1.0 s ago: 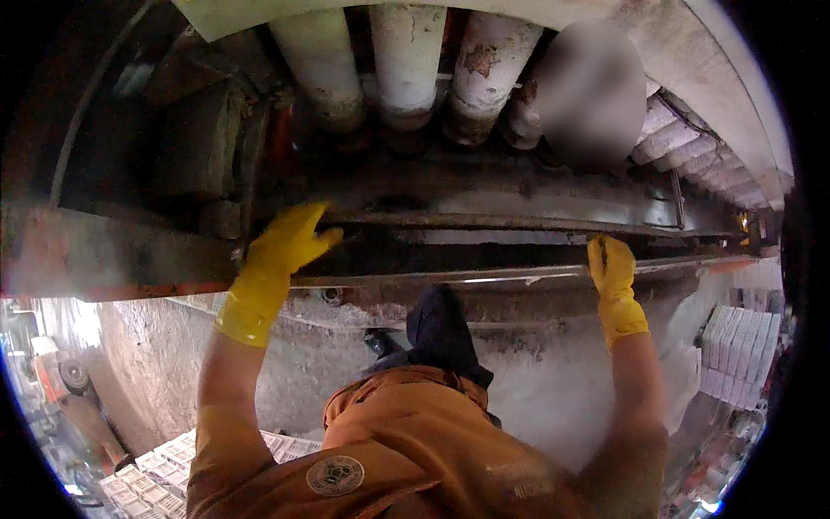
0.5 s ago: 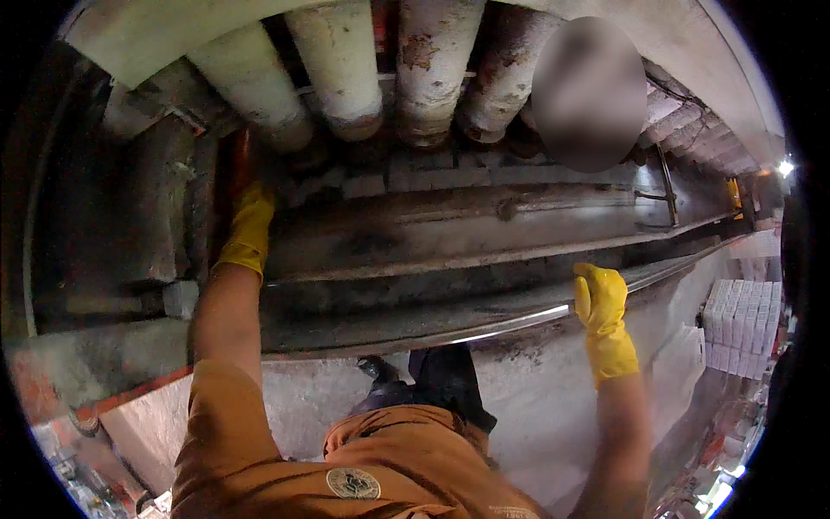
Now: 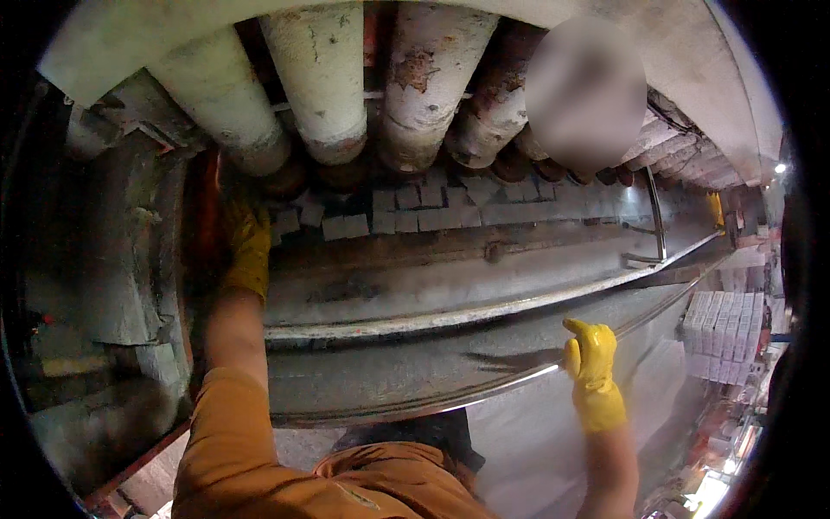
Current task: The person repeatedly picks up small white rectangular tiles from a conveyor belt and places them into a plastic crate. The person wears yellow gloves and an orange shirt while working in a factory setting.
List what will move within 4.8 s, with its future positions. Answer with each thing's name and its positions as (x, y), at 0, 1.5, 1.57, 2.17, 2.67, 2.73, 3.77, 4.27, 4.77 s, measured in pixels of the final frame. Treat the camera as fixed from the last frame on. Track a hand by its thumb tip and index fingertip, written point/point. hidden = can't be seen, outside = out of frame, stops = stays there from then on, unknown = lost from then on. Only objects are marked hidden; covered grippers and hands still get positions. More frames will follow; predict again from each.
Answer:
left hand: (259, 210)/(238, 193) (361, 302)/(329, 264) (368, 324)/(341, 282) (258, 488)/(247, 478) (153, 446)/(145, 434) (142, 439)/(133, 426) (49, 304)/(46, 306) stops
right hand: (566, 339)/(570, 321) (559, 371)/(564, 359) (556, 372)/(561, 360) (378, 454)/(387, 439) (314, 456)/(325, 444) (319, 453)/(333, 444) (130, 270)/(134, 253) (159, 212)/(167, 195) (143, 232)/(147, 216)

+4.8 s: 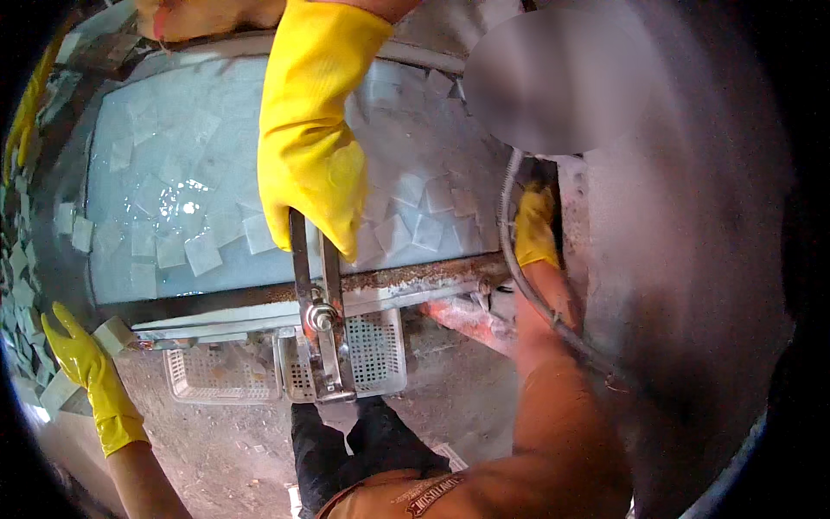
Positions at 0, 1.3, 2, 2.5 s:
bunch of small white tiles: (421, 218) (416, 180) (458, 211) (406, 152)
right hand: (492, 176)/(512, 162) (323, 185)/(334, 135) (471, 213)/(483, 191) (351, 204)/(370, 154)

